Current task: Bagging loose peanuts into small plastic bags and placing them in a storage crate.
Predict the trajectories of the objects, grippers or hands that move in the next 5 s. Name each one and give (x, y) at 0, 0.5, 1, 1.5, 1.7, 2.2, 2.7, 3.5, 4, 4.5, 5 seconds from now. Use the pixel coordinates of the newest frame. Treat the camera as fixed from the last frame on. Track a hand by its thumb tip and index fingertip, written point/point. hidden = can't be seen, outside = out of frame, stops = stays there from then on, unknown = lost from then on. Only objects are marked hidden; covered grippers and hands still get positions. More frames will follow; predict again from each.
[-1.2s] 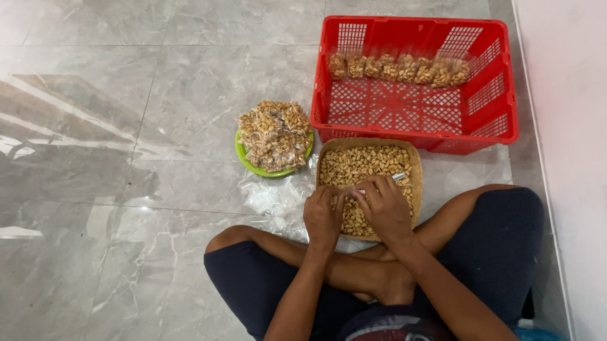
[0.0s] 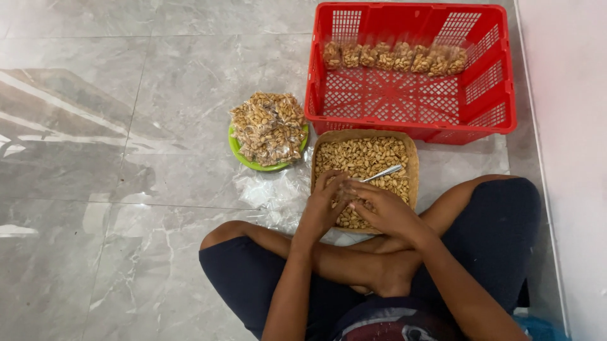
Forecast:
small clear plastic bag: (345, 191) (345, 188) (324, 182) (327, 181) (326, 182) (331, 183) (336, 187) (341, 186) (331, 181) (332, 179) (340, 181)
metal spoon: (377, 176) (377, 176) (368, 181) (389, 148) (376, 159) (372, 171) (378, 172) (357, 177) (383, 155) (374, 181) (394, 154)
left hand: (347, 201)/(350, 173) (342, 196)/(344, 179) (339, 188)/(329, 167) (341, 188)/(331, 168) (341, 189)/(332, 168) (343, 193)/(335, 169) (349, 194)/(341, 170) (353, 191)/(347, 171) (341, 186)/(334, 168) (333, 184)/(331, 164) (341, 188)/(335, 171)
right hand: (356, 207)/(347, 195) (365, 189)/(355, 182) (386, 181)/(384, 176) (398, 151)/(394, 147) (386, 161)/(379, 158) (392, 167)/(383, 168) (401, 157)/(392, 162) (372, 181)/(362, 175) (402, 156)/(395, 153) (391, 174)/(384, 177) (422, 150)/(412, 151)

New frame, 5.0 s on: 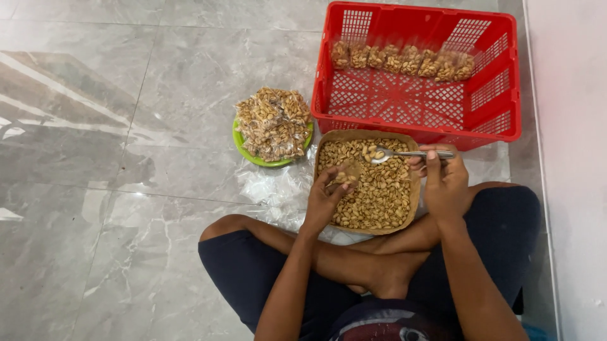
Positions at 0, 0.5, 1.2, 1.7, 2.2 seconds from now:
metal spoon: (406, 153) (395, 156) (372, 171) (378, 181) (372, 182)
right hand: (430, 151)/(420, 152) (418, 154)/(407, 153) (383, 176)/(375, 172) (388, 177)/(383, 177) (389, 175)/(383, 177)

